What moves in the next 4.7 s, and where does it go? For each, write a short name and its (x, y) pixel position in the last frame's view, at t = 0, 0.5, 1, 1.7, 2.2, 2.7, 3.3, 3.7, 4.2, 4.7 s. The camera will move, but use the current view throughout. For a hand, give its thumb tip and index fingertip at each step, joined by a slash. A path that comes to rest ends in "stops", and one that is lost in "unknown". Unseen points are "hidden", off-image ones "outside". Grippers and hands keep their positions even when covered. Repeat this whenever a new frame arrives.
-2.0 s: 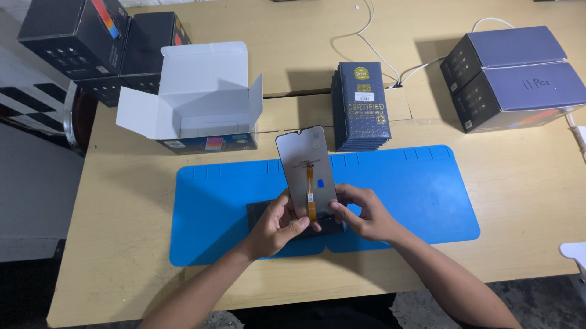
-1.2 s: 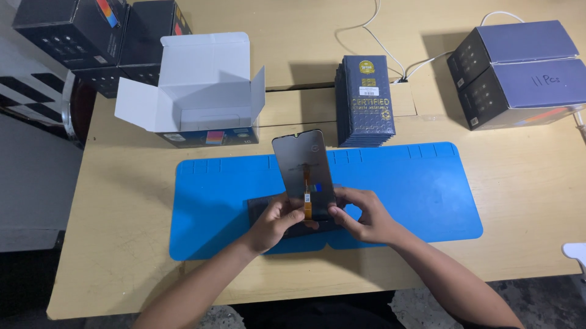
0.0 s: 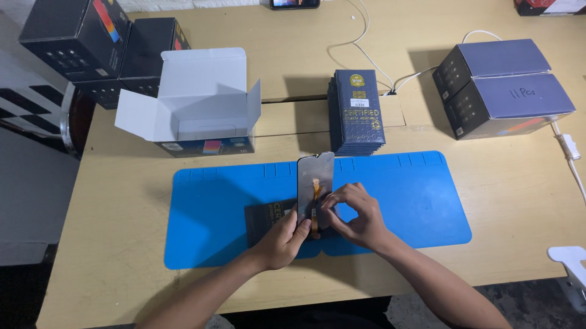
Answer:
phone screen with orange flex cable: (315, 189) (316, 193) (314, 192) (302, 186) (299, 187) (309, 176) stops
left hand: (307, 220)/(310, 193) (313, 225)/(323, 210) (319, 231)/(324, 227) (312, 227)/(315, 200) (310, 229)/(308, 199) (325, 224)/(325, 216) (312, 220)/(318, 240) (308, 220)/(318, 243) (310, 221)/(316, 243) (320, 220)/(314, 235)
right hand: (323, 206)/(325, 208) (322, 208)/(324, 205) (321, 229)/(322, 227) (340, 205)/(332, 189) (312, 220)/(309, 213) (317, 216)/(313, 207) (316, 211)/(310, 202) (324, 206)/(316, 200) (321, 209)/(315, 198) (313, 216)/(310, 200)

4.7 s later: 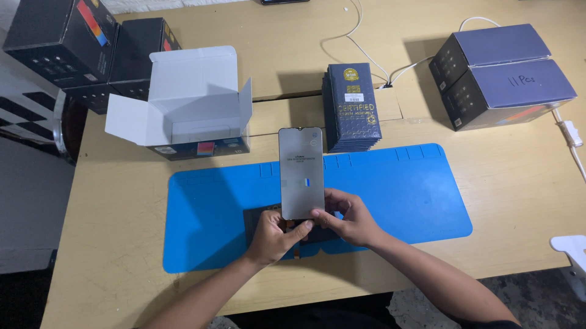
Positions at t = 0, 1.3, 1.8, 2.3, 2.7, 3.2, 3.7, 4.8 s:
phone screen with orange flex cable: (302, 174) (348, 133) (343, 135) (318, 154) (309, 163) (302, 169) (295, 180) (311, 185)
left hand: (315, 219)/(311, 233) (314, 227)/(316, 204) (320, 250)/(322, 229) (316, 250)/(315, 236) (313, 246)/(312, 236) (310, 226)/(311, 225) (301, 218)/(312, 222) (315, 234)/(318, 228)
right hand: (309, 215)/(305, 198) (345, 172)/(344, 158) (346, 175)/(341, 162) (328, 191)/(322, 178) (323, 198)/(315, 187) (323, 198)/(308, 191) (318, 206)/(313, 216) (323, 221)/(307, 190)

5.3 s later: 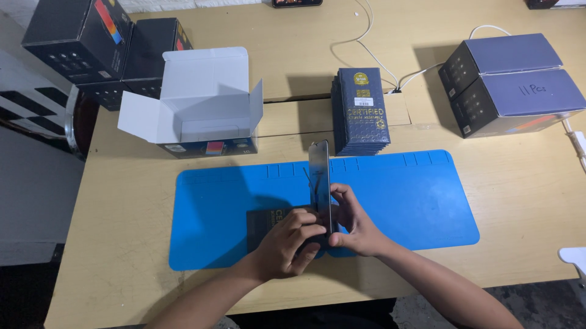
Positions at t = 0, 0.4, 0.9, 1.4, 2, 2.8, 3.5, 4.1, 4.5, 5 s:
phone screen with orange flex cable: (320, 188) (311, 197) (301, 206) (293, 223) (300, 206) (304, 193) (316, 203) (337, 225) (340, 227) (327, 215)
left hand: (318, 247)/(324, 231) (316, 237)/(312, 225) (304, 228)/(295, 214) (273, 216)/(274, 223) (307, 232)/(300, 233) (292, 217)/(289, 208) (322, 245)/(322, 198) (333, 268)/(341, 218) (335, 267)/(340, 217) (327, 255)/(333, 205)
right hand: (333, 241)/(323, 195) (317, 261)/(312, 189) (315, 273)/(301, 203) (315, 283)/(294, 218) (314, 272)/(301, 205) (324, 219)/(321, 186) (324, 246)/(325, 196) (350, 224)/(355, 164) (369, 200)/(349, 166) (335, 222)/(344, 165)

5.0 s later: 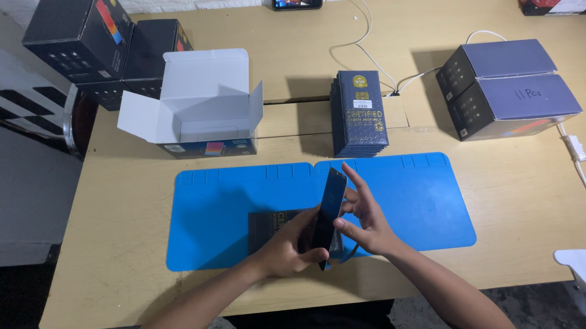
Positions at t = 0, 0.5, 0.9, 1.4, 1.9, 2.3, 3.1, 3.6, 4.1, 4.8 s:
phone screen with orange flex cable: (328, 215) (308, 207) (301, 203) (303, 200) (312, 203) (312, 205) (308, 204) (302, 201) (301, 201) (307, 202)
left hand: (328, 254)/(334, 204) (313, 240)/(317, 222) (302, 219)/(314, 201) (321, 241)/(313, 203) (320, 238)/(320, 210) (318, 238)/(321, 217) (310, 221)/(314, 203) (299, 213)/(307, 195) (296, 212)/(304, 194) (301, 218)/(312, 202)
right hand: (336, 221)/(345, 165) (329, 243)/(312, 204) (347, 234)/(315, 214) (321, 220)/(318, 205) (323, 218)/(322, 214) (323, 224)/(319, 219) (321, 231)/(317, 224) (316, 241)/(306, 214) (309, 252)/(305, 213) (309, 241)/(312, 211)

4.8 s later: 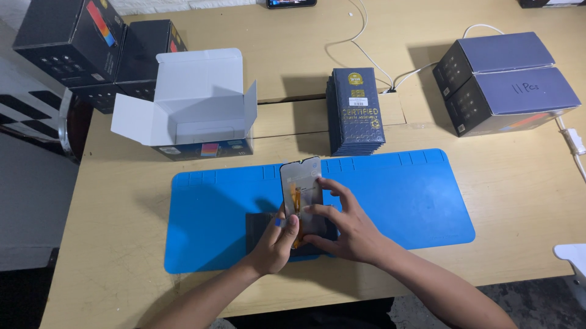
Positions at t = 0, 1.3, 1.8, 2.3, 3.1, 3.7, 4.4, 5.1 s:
phone screen with orange flex cable: (303, 201) (305, 204) (298, 209) (312, 220) (350, 222) (360, 231) (348, 255) (355, 244)
dark bubble sleeve with gold print: (292, 235) (292, 235) (292, 235) (292, 235) (294, 237) (282, 213) (286, 237) (289, 240)
left hand: (297, 218)/(308, 201) (303, 221)/(304, 220) (310, 225)/(307, 208) (318, 235)/(318, 214) (324, 281)/(322, 206) (303, 226)/(284, 174) (280, 209)/(305, 194) (293, 217)/(318, 210)
right hand: (305, 240)/(308, 210) (304, 242)/(303, 199) (303, 248)/(299, 205) (331, 210)/(334, 172) (362, 196)/(351, 165) (363, 205)/(345, 169) (340, 229)/(312, 192) (352, 217)/(326, 187)

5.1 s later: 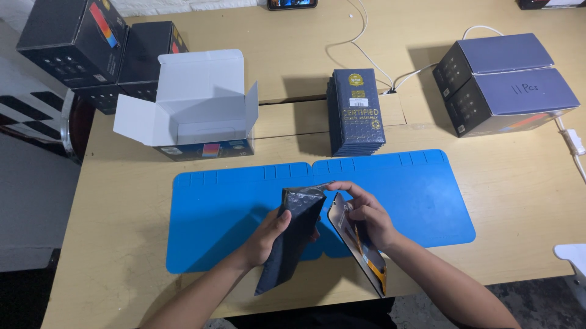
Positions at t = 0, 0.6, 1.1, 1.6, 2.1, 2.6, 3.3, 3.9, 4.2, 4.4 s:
phone screen with orange flex cable: (356, 242) (357, 240) (362, 230) (359, 180) (359, 175) (347, 187) (334, 201) (329, 206) (334, 202) (336, 200)
dark bubble sleeve with gold print: (290, 238) (292, 240) (290, 237) (291, 237) (293, 247) (293, 250) (291, 251) stops
left hand: (294, 214)/(320, 208) (299, 213)/(320, 229) (296, 213)/(314, 190) (296, 208)/(316, 215) (301, 216)/(320, 228) (300, 218)/(324, 236) (293, 220)/(329, 237) (290, 220)/(328, 227) (291, 220)/(329, 237) (292, 221)/(330, 236)
right hand: (353, 216)/(327, 185) (353, 212)/(327, 181) (364, 202)/(348, 172) (382, 172)/(392, 147) (387, 176)/(407, 155) (374, 183)/(388, 159) (353, 197)/(367, 173) (347, 201)/(362, 179) (354, 197)/(367, 174) (356, 195)/(369, 171)

